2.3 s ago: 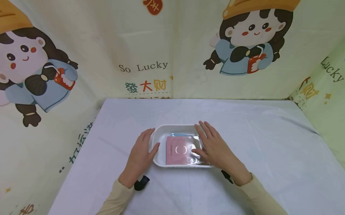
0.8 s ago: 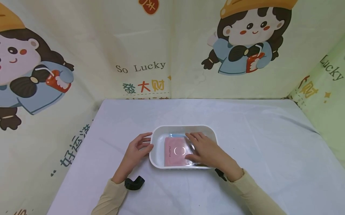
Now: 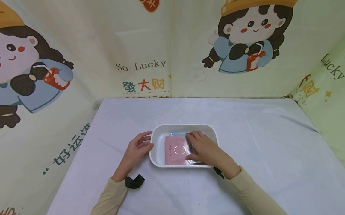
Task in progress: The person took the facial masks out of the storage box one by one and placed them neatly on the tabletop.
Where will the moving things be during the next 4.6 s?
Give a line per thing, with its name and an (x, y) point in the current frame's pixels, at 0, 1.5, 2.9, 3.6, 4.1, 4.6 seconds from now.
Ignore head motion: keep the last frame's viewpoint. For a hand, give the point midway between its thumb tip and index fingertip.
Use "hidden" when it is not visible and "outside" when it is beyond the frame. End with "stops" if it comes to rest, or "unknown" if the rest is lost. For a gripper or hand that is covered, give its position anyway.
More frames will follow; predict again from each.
pink and silver facial mask packet: (185, 150) (186, 150) (189, 148) (194, 140) (197, 133) (206, 128)
right hand: (186, 149) (190, 145) (195, 138) (200, 131) (205, 125) (215, 119)

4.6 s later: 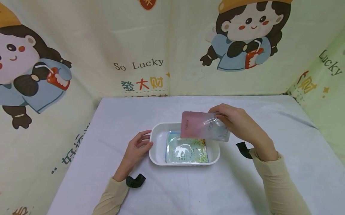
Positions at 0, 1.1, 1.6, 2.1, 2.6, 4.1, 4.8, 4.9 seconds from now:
pink and silver facial mask packet: (205, 126) (234, 121) (241, 119) (244, 118) (241, 121) (228, 127) stops
right hand: (214, 117) (239, 109) (246, 109) (249, 108) (245, 113) (230, 117) stops

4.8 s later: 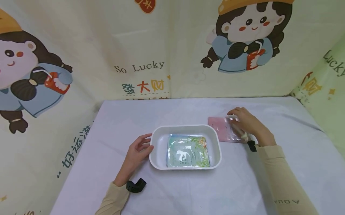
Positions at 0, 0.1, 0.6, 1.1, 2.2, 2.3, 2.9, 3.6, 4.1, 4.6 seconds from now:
right hand: (231, 120) (231, 120) (228, 120) (220, 123) (200, 134) (198, 136) (191, 145) (190, 150) stops

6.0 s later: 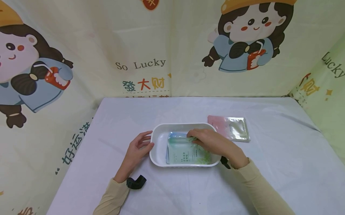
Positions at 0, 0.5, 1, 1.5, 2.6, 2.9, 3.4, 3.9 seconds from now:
green facial mask packet: (189, 150) (191, 147) (195, 143) (198, 138) (208, 133) (212, 133) (221, 133) (230, 131)
right hand: (191, 142) (194, 141) (199, 137) (203, 132) (214, 127) (218, 127) (228, 127) (238, 126)

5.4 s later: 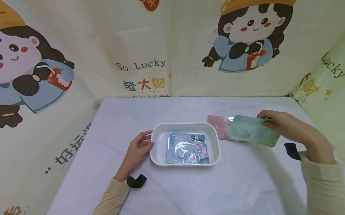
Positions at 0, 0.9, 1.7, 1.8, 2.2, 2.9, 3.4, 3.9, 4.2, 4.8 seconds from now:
green facial mask packet: (254, 131) (264, 135) (266, 133) (266, 133) (266, 132) (267, 132) (267, 130) (268, 133) stops
right hand: (261, 124) (271, 126) (274, 124) (273, 125) (272, 124) (269, 124) (270, 123) (267, 120) (263, 117) (253, 116)

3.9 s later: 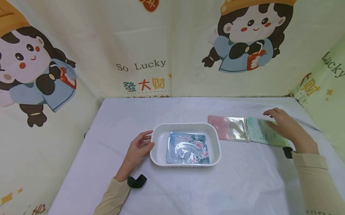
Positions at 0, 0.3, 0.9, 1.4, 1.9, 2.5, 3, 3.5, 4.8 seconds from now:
right hand: (267, 120) (263, 117) (253, 116) (243, 119) (232, 124) (219, 130) (209, 134) (201, 139) (193, 145)

